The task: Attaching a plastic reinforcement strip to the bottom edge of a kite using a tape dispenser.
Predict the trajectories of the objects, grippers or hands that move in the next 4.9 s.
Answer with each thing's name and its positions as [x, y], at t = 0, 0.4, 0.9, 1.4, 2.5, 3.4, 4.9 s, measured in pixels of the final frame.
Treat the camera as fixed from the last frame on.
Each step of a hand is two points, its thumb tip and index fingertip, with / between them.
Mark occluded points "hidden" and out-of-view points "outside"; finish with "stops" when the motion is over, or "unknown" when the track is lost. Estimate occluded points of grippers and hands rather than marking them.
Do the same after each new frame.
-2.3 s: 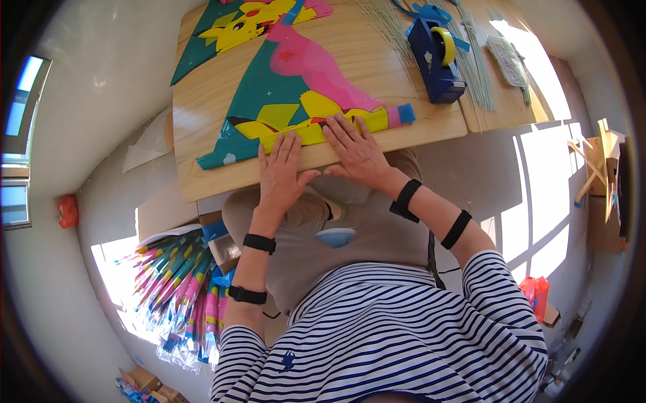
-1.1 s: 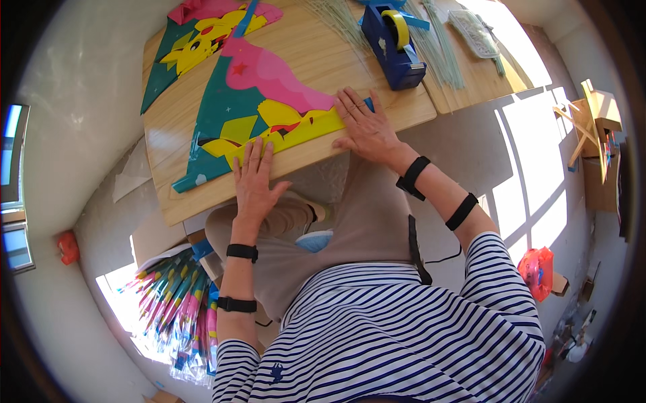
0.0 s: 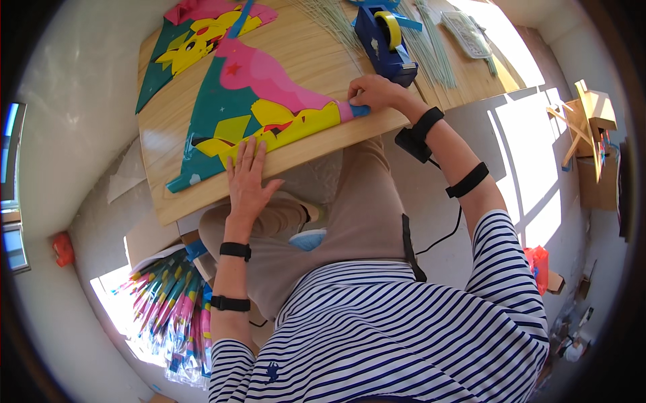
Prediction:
right hand: [352, 103]/[352, 99] [345, 103]/[351, 96] [350, 103]/[354, 95] [356, 104]/[359, 96] [342, 138]/[358, 101] [324, 146]/[334, 102] [449, 73]/[448, 73]

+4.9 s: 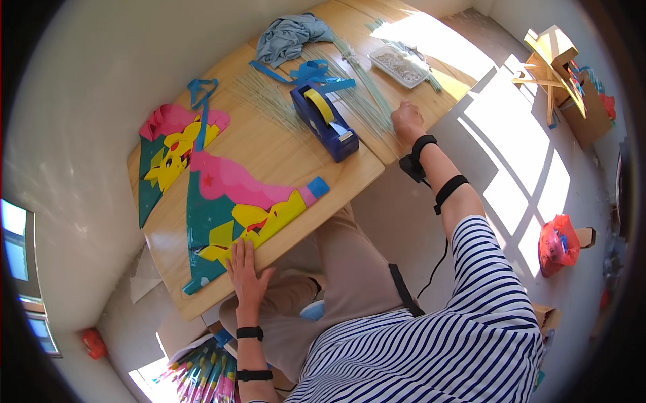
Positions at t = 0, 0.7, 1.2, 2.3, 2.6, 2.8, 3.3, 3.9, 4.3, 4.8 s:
teal, pink and yellow Pikachu kite: [232, 207] [236, 205] [231, 207] [226, 221] [226, 221] [224, 220] [225, 220] [232, 211] stops
thin plastic reinforcement strip: hidden [416, 137] [407, 117] [256, 233] [251, 231] [249, 236] [250, 237] [253, 236] [254, 236] [258, 235]
left hand: [270, 271]/[249, 241] [270, 270]/[249, 240] [268, 268]/[248, 240] [275, 259]/[248, 243] stops
right hand: [398, 112]/[399, 111] [426, 156]/[429, 157] [421, 146]/[423, 143] [303, 205]/[300, 205] [307, 199]/[303, 199] [310, 197]/[306, 196] [312, 197]/[305, 196] [307, 202]/[303, 201] [309, 206]/[304, 199] [351, 116]/[358, 111]

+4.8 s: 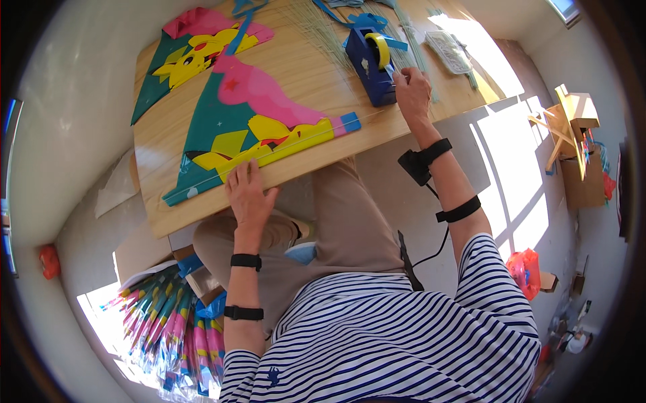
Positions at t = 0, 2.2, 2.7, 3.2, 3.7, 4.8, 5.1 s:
piece of clear tape: hidden [394, 96] [375, 102] [269, 148] [270, 151] [260, 155] hidden
right hand: [397, 73]/[404, 72] [396, 97]/[395, 101] [376, 110]/[376, 115] [272, 151]/[275, 148] [276, 149]/[281, 145] [265, 156]/[262, 153] [268, 160]/[264, 154]

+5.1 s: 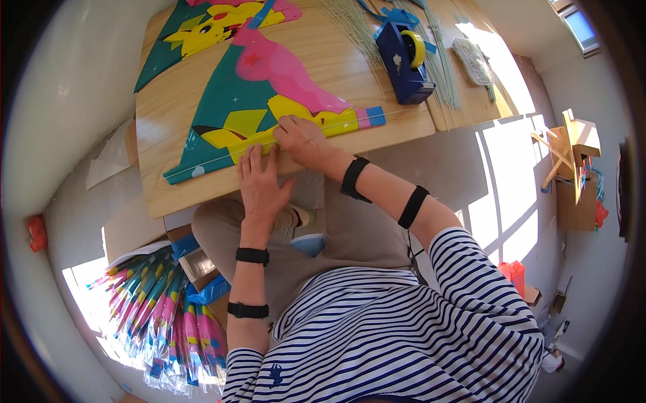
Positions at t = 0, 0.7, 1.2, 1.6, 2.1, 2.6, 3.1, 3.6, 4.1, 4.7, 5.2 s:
teal, pink and yellow Pikachu kite: [260, 104] [261, 104] [260, 106] [256, 106] [257, 106] [258, 105] [258, 105] [258, 106] [268, 112] [274, 114] [275, 115]
left hand: [290, 179]/[276, 146] [289, 180]/[277, 146] [287, 172]/[273, 145] [274, 158]/[271, 147] [202, 126]/[190, 119] [207, 123]/[196, 121] [207, 124]/[196, 125] [196, 147]/[191, 139] [198, 145]/[194, 142] [195, 150]/[195, 149] [196, 150]/[195, 150]
right hand: [285, 143]/[282, 136] [407, 83]/[435, 56] [305, 148]/[299, 132] [298, 147]/[295, 130] [284, 183]/[283, 144] stops

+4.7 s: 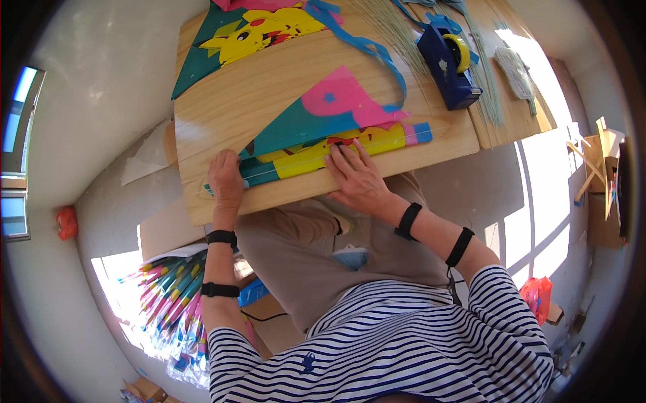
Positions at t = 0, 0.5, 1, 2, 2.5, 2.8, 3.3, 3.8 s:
left hand: [238, 160]/[237, 159] [238, 161]/[238, 161] [237, 162]/[237, 161] [228, 171]/[226, 168] [232, 168]/[232, 165] [232, 168]/[232, 166] [234, 171]/[234, 169] [234, 174]/[235, 173]

